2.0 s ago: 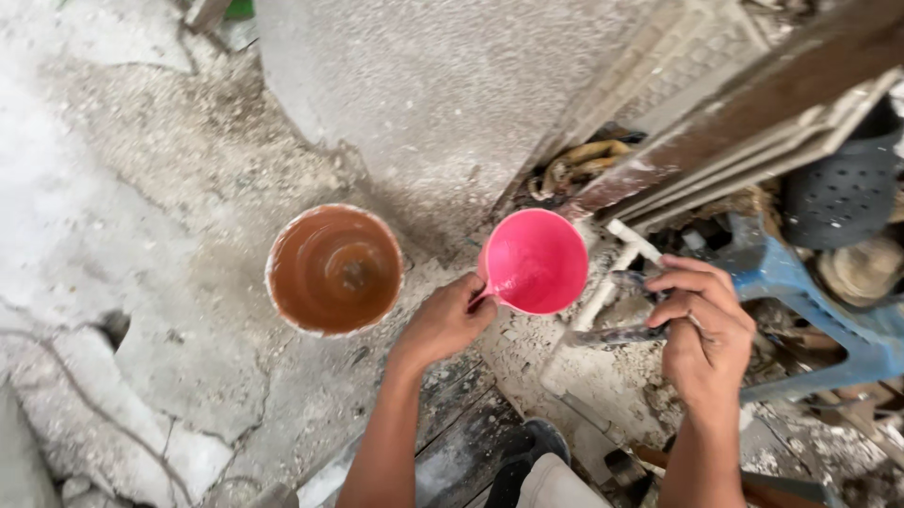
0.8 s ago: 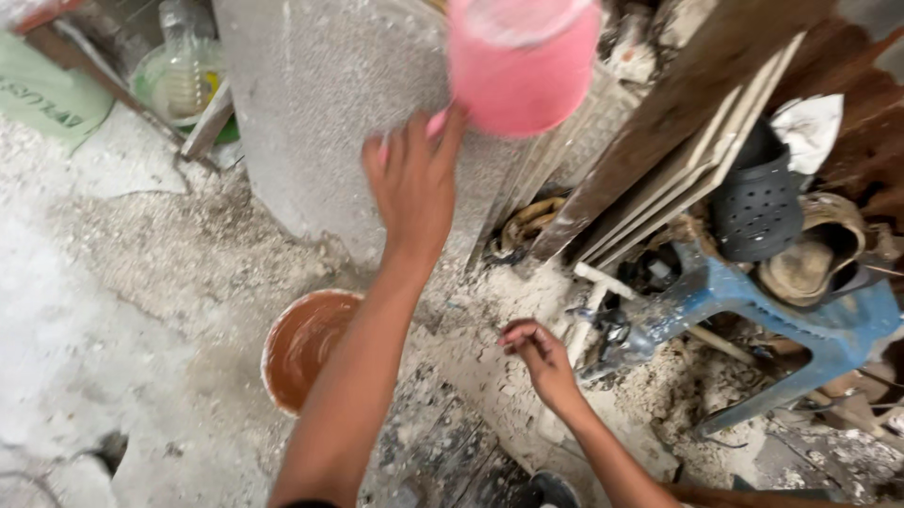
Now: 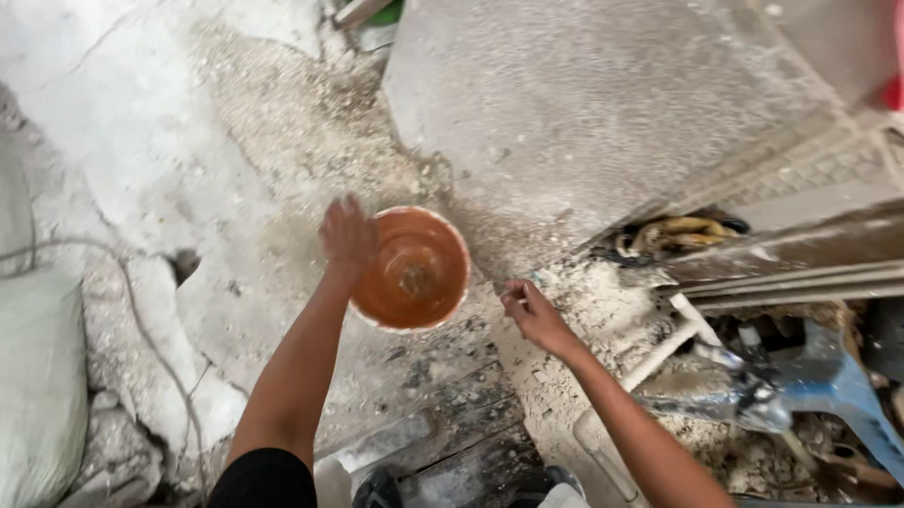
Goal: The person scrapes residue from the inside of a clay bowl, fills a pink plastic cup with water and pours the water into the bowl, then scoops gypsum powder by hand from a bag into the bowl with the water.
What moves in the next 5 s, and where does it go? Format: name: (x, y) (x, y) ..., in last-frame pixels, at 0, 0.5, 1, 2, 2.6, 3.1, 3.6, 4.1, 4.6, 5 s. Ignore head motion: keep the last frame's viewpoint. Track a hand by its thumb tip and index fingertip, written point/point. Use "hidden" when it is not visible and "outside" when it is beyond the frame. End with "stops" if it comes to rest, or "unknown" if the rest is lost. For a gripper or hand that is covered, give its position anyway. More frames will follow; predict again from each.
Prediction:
orange-brown clay bowl: (408, 268) (387, 269) (202, 368) hidden hidden outside outside outside outside outside
left hand: (375, 215)/(348, 187) (352, 261)/(348, 267) (88, 441)/(101, 430) unknown
right hand: (504, 296)/(506, 285) (435, 246)/(445, 261) (412, 296)/(448, 333) outside outside outside outside outside outside outside

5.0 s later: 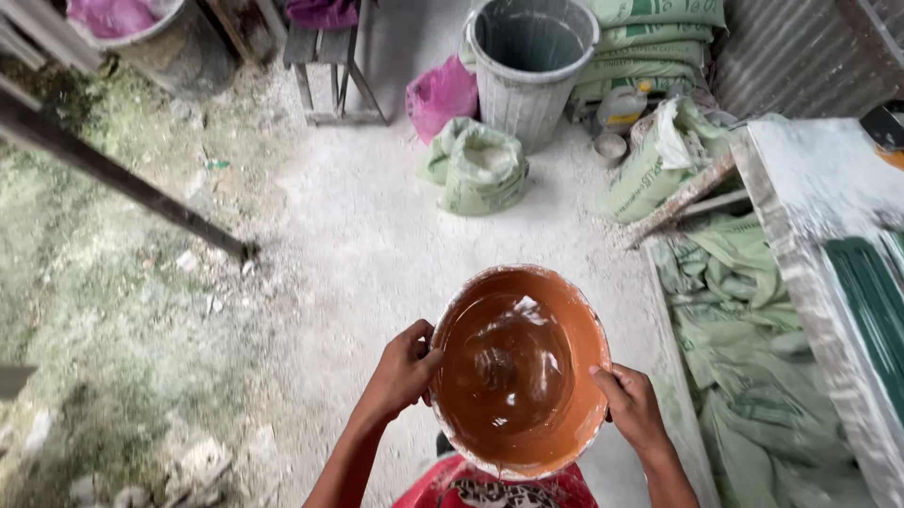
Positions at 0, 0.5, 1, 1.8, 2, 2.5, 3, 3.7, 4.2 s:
orange-brown clay bowl: (518, 373) (495, 193) (475, 129) (505, 181) (513, 197) (517, 240) (526, 247) (524, 231) (524, 231)
left hand: (438, 349)/(438, 348) (431, 187)/(431, 188) (425, 116)/(423, 118) (466, 156)/(465, 154) (473, 176)/(471, 175) (492, 221)/(488, 220) (497, 242)/(495, 242) (487, 242)/(500, 229) (493, 163)/(497, 143)
right hand: (594, 368)/(598, 393) (558, 209)/(563, 229) (533, 176)/(534, 195) (542, 247)/(530, 261) (547, 256)/(536, 270) (539, 286)/(537, 300) (549, 272)/(551, 278) (555, 260)/(572, 267) (489, 181)/(500, 173)

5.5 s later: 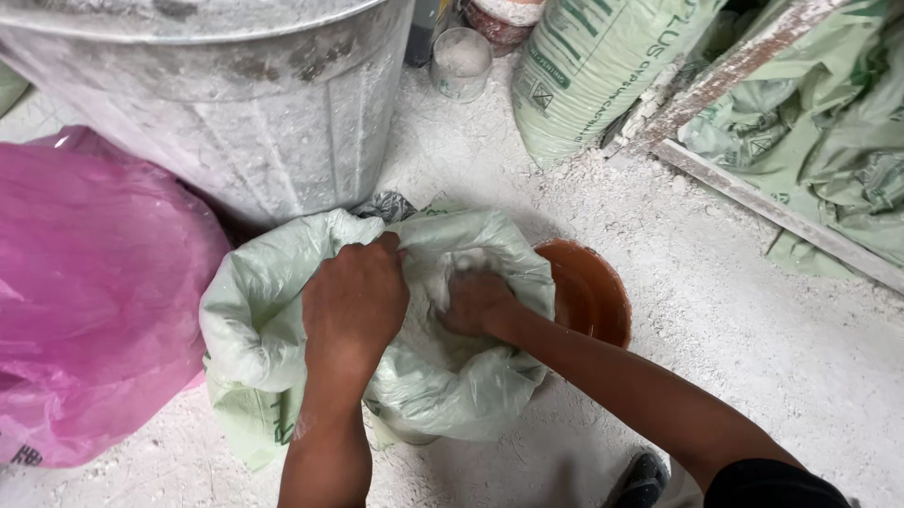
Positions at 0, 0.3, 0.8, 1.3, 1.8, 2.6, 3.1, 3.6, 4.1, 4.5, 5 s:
open pale green gypsum bag: (417, 325) (415, 330) (414, 325) (420, 329) (425, 336) (442, 336) (440, 336) (425, 337) (412, 331) stops
left hand: (393, 255)/(392, 257) (386, 251)/(381, 255) (400, 256)/(391, 257) (405, 253)/(393, 253) (397, 265)/(372, 259) (456, 250)/(430, 246) (440, 253)/(418, 242) (430, 228)/(406, 223) (383, 246)/(376, 219) (399, 246)/(377, 222) (389, 245)/(373, 215)
right hand: (432, 305)/(458, 284) (437, 387)/(448, 378) (427, 338)/(424, 330) (417, 351)/(412, 344) (409, 328)/(409, 319) (549, 281)/(541, 270) (583, 292)/(579, 285) (420, 318)/(423, 304) (405, 366)/(388, 355) (401, 345)/(385, 339) (517, 283)/(495, 271)

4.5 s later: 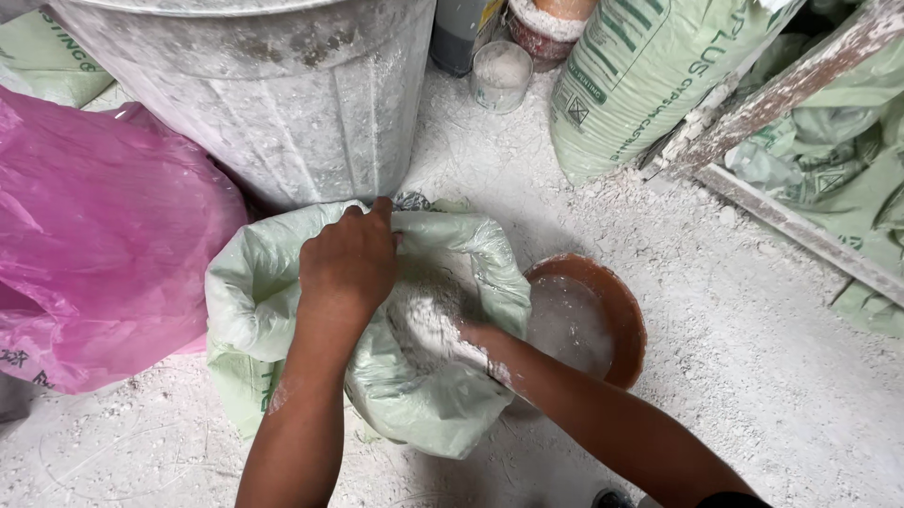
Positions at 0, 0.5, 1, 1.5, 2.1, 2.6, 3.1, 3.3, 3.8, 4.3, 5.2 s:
open pale green gypsum bag: (403, 327) (400, 328) (401, 326) (407, 329) (402, 327) (403, 330) (414, 327) (414, 327) (393, 330) (389, 330) (421, 324)
left hand: (397, 238)/(381, 214) (386, 235)/(376, 206) (395, 236)/(379, 216) (407, 237)/(378, 243) (416, 239)/(391, 244) (409, 249)/(384, 237) (462, 289)/(442, 241) (474, 315)/(450, 278) (386, 317)/(359, 263) (374, 331)/(374, 260) (498, 356)/(469, 280)
right hand: (400, 341)/(388, 335) (523, 294)/(504, 280) (578, 325)/(573, 308) (400, 324)/(396, 288) (411, 360)/(400, 345) (454, 316)/(431, 303) (559, 295)/(548, 275) (569, 308)/(557, 289) (453, 310)/(448, 293) (403, 326)/(410, 307) (555, 298)/(536, 288)

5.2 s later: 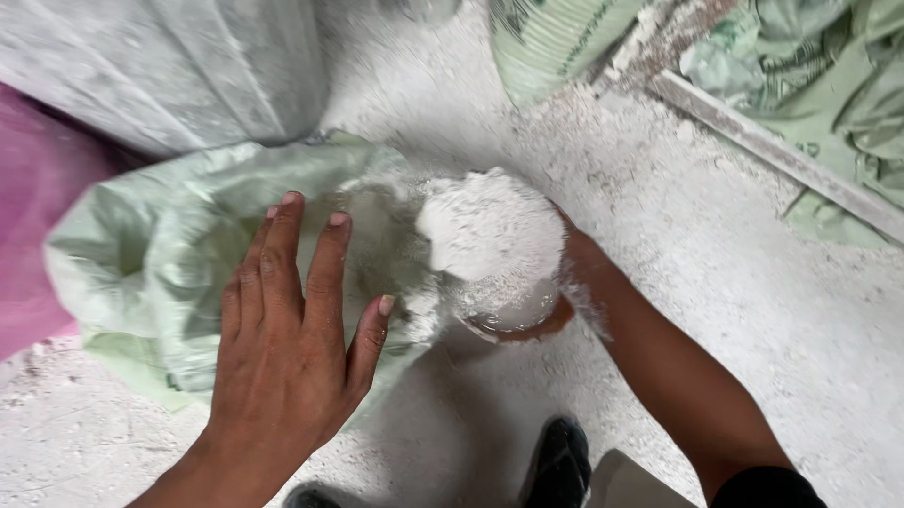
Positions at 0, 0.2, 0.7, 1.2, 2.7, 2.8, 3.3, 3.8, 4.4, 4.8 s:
open pale green gypsum bag: (275, 275) (275, 275) (275, 275) (272, 284) (296, 282) (296, 282) (302, 270) (299, 253) (293, 286) (282, 296)
left hand: (384, 305)/(335, 220) (431, 321)/(401, 245) (381, 300)/(323, 234) (276, 266)/(263, 214) (393, 283)/(371, 235) (394, 286)/(373, 238) (408, 334)/(367, 310) (374, 362)/(323, 343) (252, 301)/(260, 203) (257, 284)/(250, 195)
right hand: (488, 232)/(472, 223) (522, 246)/(511, 236) (528, 233)/(523, 220) (311, 261)/(302, 228) (509, 229)/(500, 219) (514, 230)/(505, 222) (516, 217)/(511, 216) (429, 164)/(457, 125) (345, 235)/(357, 221) (343, 299)/(359, 283)

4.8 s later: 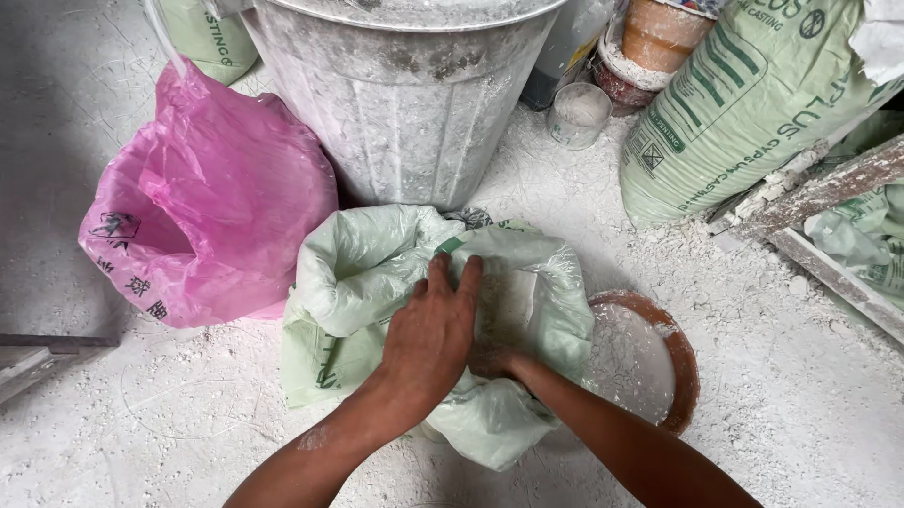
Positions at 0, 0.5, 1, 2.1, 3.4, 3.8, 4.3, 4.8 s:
open pale green gypsum bag: (469, 336) (476, 337) (490, 335) (459, 335) (481, 341) (484, 342) (482, 341) (473, 341)
left hand: (445, 322)/(465, 255) (480, 300)/(471, 256) (525, 304)/(505, 263) (447, 296)/(449, 252) (512, 302)/(492, 260) (516, 305)/(497, 263) (508, 306)/(496, 265) (495, 327)/(494, 280)
right hand: (453, 356)/(465, 347) (478, 314)/(465, 321) (626, 316)/(594, 312) (434, 307)/(434, 290) (657, 321)/(631, 323) (641, 346)/(639, 340) (623, 336)/(620, 315) (436, 357)/(434, 340)

